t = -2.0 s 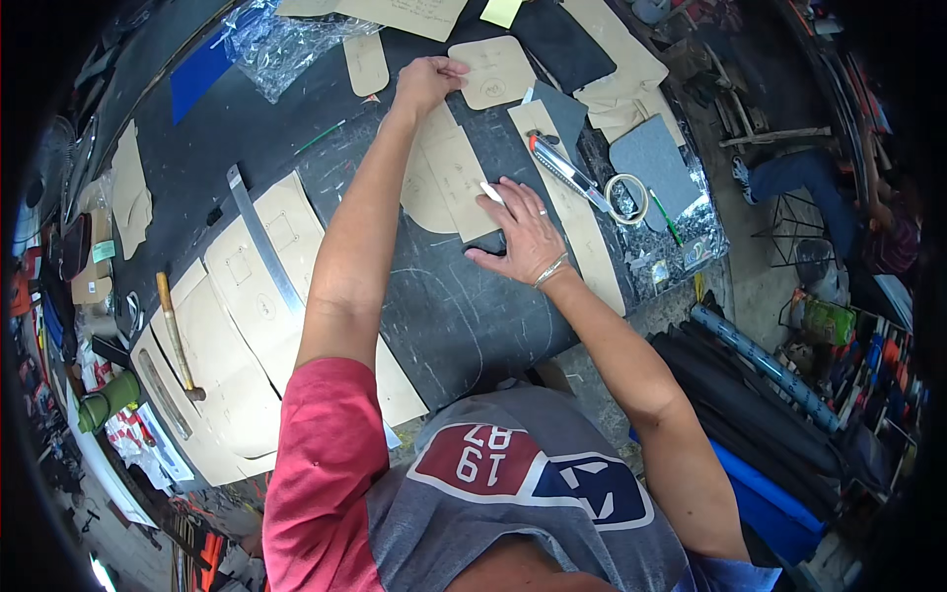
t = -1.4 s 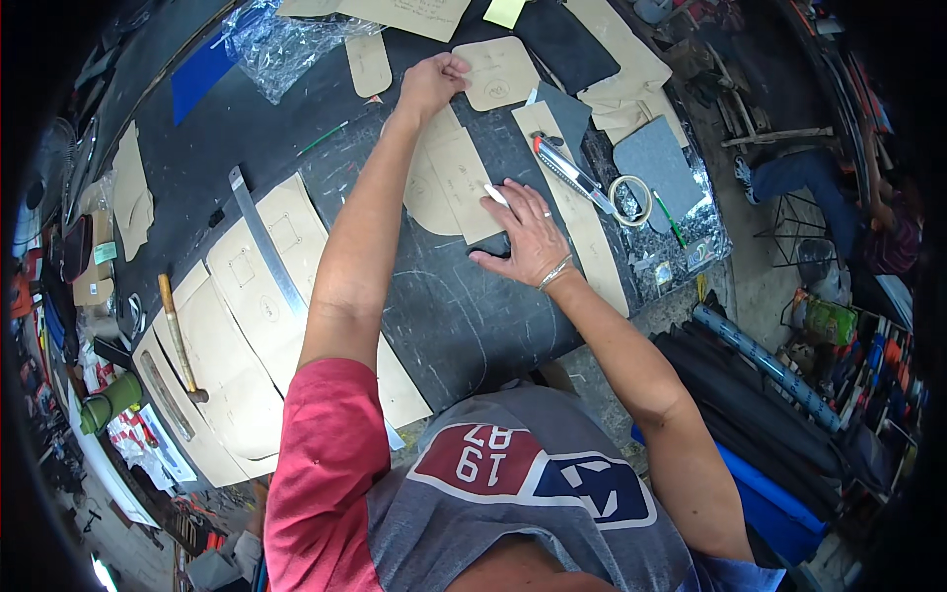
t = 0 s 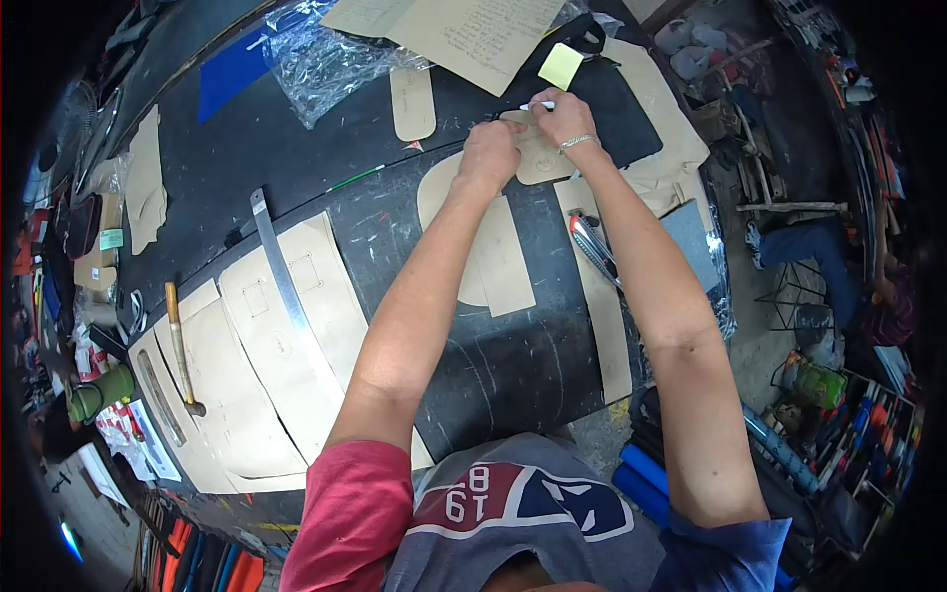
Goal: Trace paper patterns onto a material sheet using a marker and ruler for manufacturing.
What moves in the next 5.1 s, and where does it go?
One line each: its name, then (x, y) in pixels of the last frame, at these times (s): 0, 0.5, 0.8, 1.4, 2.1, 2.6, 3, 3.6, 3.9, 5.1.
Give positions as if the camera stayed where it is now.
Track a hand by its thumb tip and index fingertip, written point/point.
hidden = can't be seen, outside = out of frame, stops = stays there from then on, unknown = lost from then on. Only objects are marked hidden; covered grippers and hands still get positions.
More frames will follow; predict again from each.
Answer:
rounded square paper pattern: (539, 148) (541, 144) (547, 143) (443, 72) (471, 108) (468, 108) (448, 97) (387, 150) (383, 149) (313, 171)
white marker: (539, 105) (556, 76) (552, 173) (537, 215) (544, 204) (467, 147) (485, 144) (458, 203) (397, 170) (333, 207)
left hand: (515, 152)/(528, 126) (512, 147)/(529, 128) (519, 149)/(534, 124) (419, 91)/(415, 97) (446, 112)/(440, 102) (451, 114)/(442, 100) (441, 106)/(430, 94) (378, 148)/(371, 134) (384, 145)/(375, 131) (311, 167)/(310, 157)
right hand: (538, 105)/(542, 102) (559, 79)/(562, 66) (561, 196)/(551, 176) (522, 244)/(533, 222) (548, 228)/(543, 211) (462, 148)/(470, 137) (484, 145)/(492, 138) (456, 207)/(459, 197) (390, 177)/(401, 167) (342, 235)/(329, 220)

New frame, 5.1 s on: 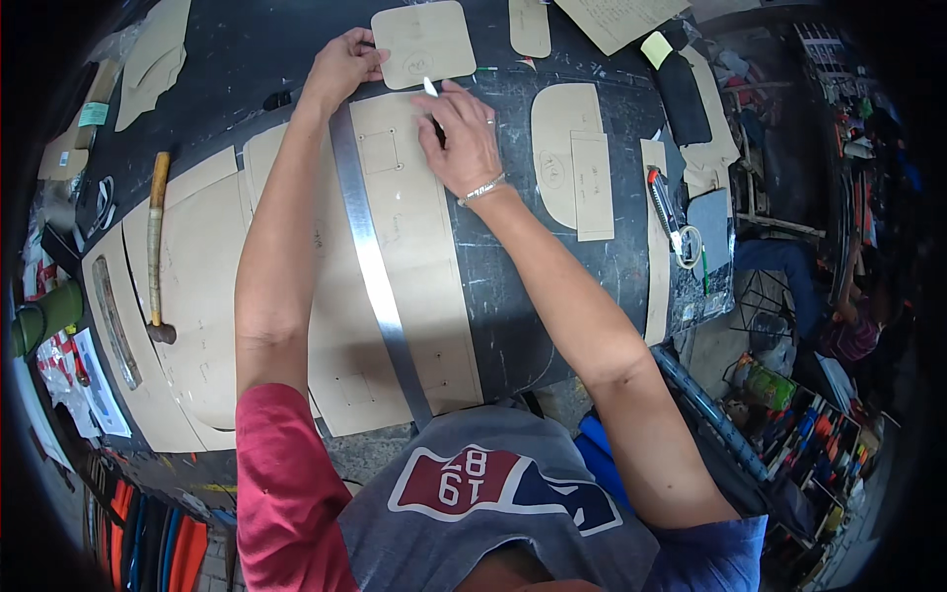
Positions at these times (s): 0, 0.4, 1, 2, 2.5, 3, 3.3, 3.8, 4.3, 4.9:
white marker: (431, 89) (424, 79) (422, 79) (431, 85) (433, 83) (493, 137) (563, 300) (564, 301) (564, 293) (566, 274)
long steel ruler: (370, 259) (370, 259) (370, 259) (399, 243) (402, 241) (371, 252) stops
oblong rounded paper pattern: (530, 25) (530, 25) (530, 25) (530, 25) (530, 25) (530, 25) (521, 5) (518, 10) (567, 47) (298, 160)
left hand: (392, 50)/(388, 42) (391, 50)/(388, 42) (386, 53)/(378, 40) (397, 58)/(382, 42) (398, 70)/(387, 53) (517, 30)/(501, 21) (526, 27)/(505, 3) (515, 27)/outside (554, 30)/(545, 35) (297, 172)/(292, 157)
right hand: (428, 123)/(422, 101) (398, 132)/(417, 85) (391, 140)/(416, 83) (426, 115)/(425, 83) (424, 115)/(425, 83) (485, 161)/(487, 135) (561, 316)/(554, 302) (545, 319)/(555, 307) (544, 310)/(552, 301) (553, 287)/(554, 277)

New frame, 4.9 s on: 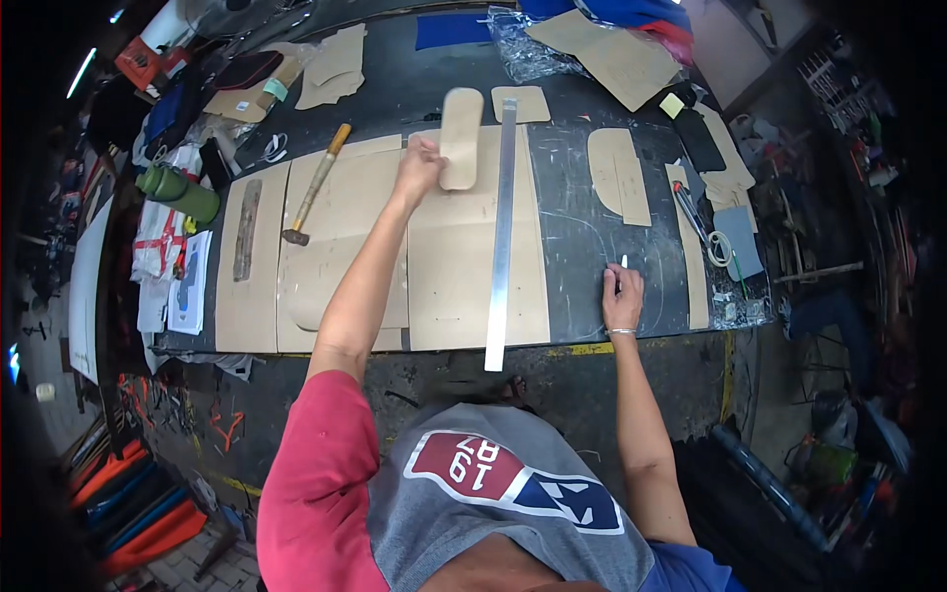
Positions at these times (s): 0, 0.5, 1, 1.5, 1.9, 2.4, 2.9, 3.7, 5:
white marker: (624, 263) (615, 242) (503, 154) (496, 132) (496, 128) (474, 141) (466, 132) (445, 149) (426, 135)
oblong rounded paper pattern: (460, 138) (480, 93) (492, 96) (488, 94) (483, 93) (462, 104) (462, 98) (436, 110) (411, 114)
left hand: (448, 159)/(446, 151) (483, 119)/(486, 108) (492, 120)/(497, 104) (493, 122)/(497, 104) (491, 115)/(492, 98) (462, 121)/(468, 102) (465, 123)/(473, 105) (437, 122)/(442, 110) (407, 124)/(417, 108)
right hand: (615, 273)/(616, 267) (612, 247)/(619, 235) (501, 155)/(503, 151) (493, 132)/(501, 128) (491, 127)/(497, 123) (471, 141)/(476, 137) (461, 131)/(468, 127) (439, 149)/(445, 144) (415, 151)/(418, 139)

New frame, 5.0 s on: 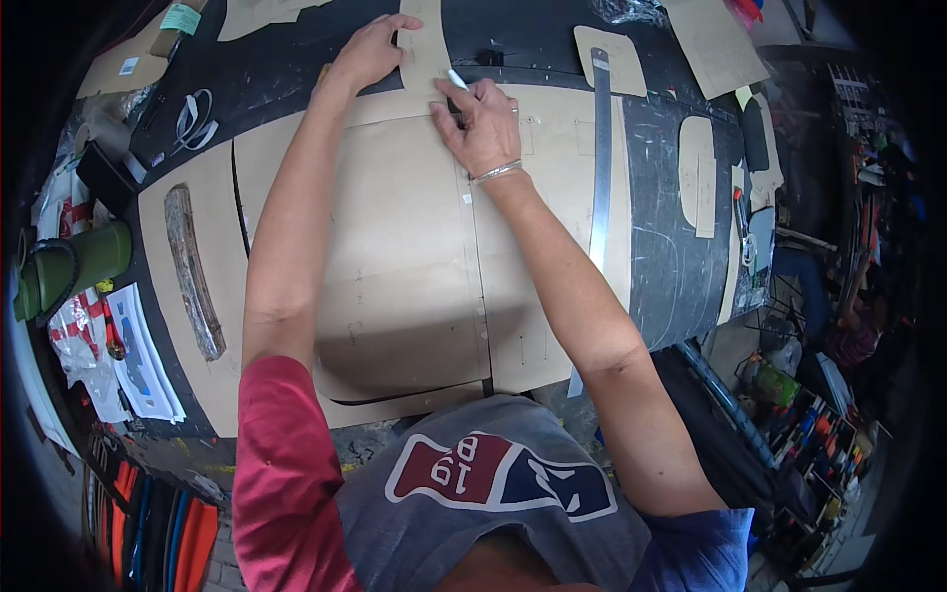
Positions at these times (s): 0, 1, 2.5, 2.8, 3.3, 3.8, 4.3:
white marker: (459, 81) (463, 99) (628, 112) (721, 216) (706, 234) (685, 256) (537, 200)
small black weight: (488, 58) (497, 48) (418, 47) stops
rectangular paper pattern: (706, 197) (706, 197) (706, 197) (693, 184) (690, 177) (680, 223) (486, 154)
left hand: (407, 53)/(422, 26) (503, 40)/(505, 26) (415, 303)/(409, 294) (430, 354)/(423, 346) (498, 398)/(491, 390) (469, 396)/(463, 387) (344, 297)/(339, 288)
right hand: (440, 108)/(444, 87) (442, 116)/(450, 100) (619, 138)/(610, 123) (687, 209)/(710, 208) (676, 198)/(696, 196) (683, 252)/(677, 239) (523, 197)/(522, 180)

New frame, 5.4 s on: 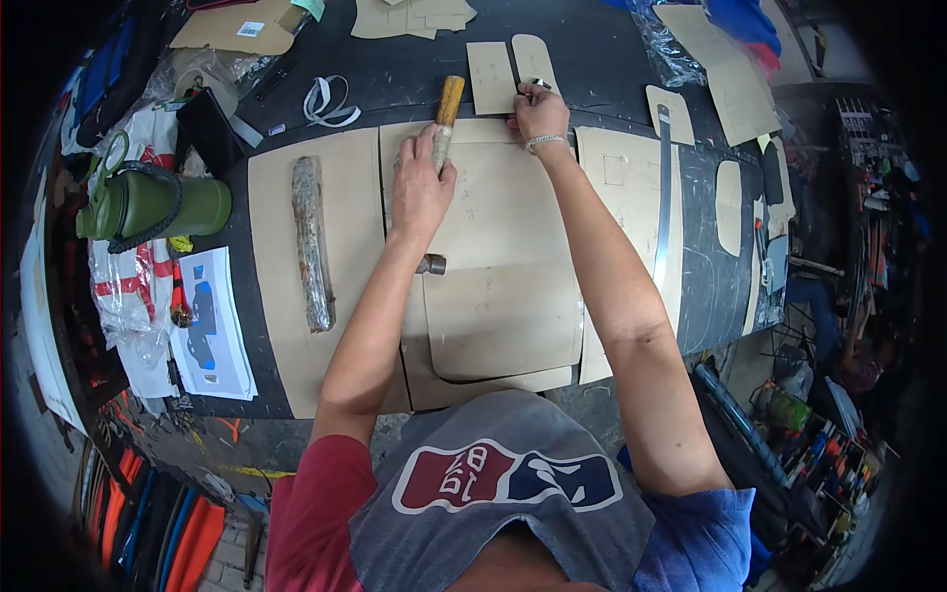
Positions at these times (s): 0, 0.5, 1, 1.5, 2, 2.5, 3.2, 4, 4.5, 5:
white marker: (539, 86) (545, 155) (624, 289) (692, 309) (674, 362) (701, 367) (754, 290) (761, 301) stops
left hand: (449, 163)/(436, 127) (451, 161)/(437, 124) (447, 162)/(448, 125) (476, 385)/(470, 371) (513, 435)/(507, 416) (478, 417)/(468, 400) (518, 431)/(512, 424) (541, 432)/(542, 433) (689, 392)/(706, 319) (713, 388)/(712, 358)
right hand: (523, 97)/(524, 87) (530, 155)/(527, 159) (612, 290)/(609, 282) (681, 309)/(675, 300) (668, 358)/(669, 352) (696, 370)/(693, 365) (751, 292)/(751, 290) (733, 300)/(719, 295) (741, 444)/(749, 419) (716, 254)/(721, 239)

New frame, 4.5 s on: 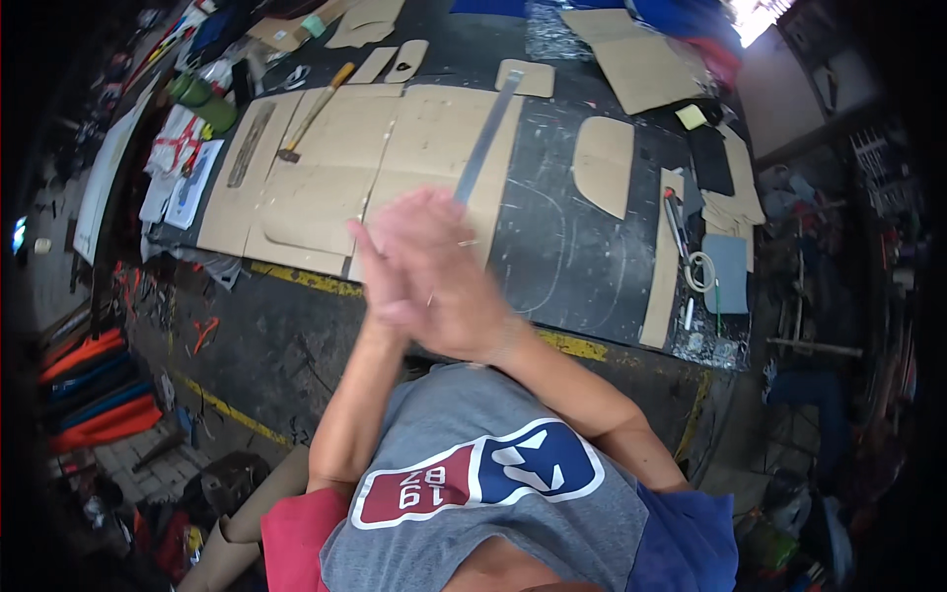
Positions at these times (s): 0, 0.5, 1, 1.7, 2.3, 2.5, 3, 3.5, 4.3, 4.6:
folded brown sheet with handwritten notes: (639, 62) (639, 62) (639, 62) (623, 68) (465, 275) (425, 253) (419, 248) (472, 240) (483, 235) (484, 234)
left hand: (348, 225)/(427, 185) (424, 269)/(472, 265) (373, 233)/(399, 235) (429, 273)/(447, 268) (400, 217)/(412, 209) (364, 197)/(373, 185) (335, 210)/(330, 192) (378, 202)/(386, 188) stops
right hand: (385, 312)/(377, 245) (566, 200)/(575, 184) (650, 114)/(655, 115) (641, 113)/(627, 103) (525, 368)/(525, 365) (510, 362)/(511, 364) (507, 306)/(518, 277) (569, 276)/(576, 256) (587, 272)/(604, 255) (592, 273)/(612, 255)

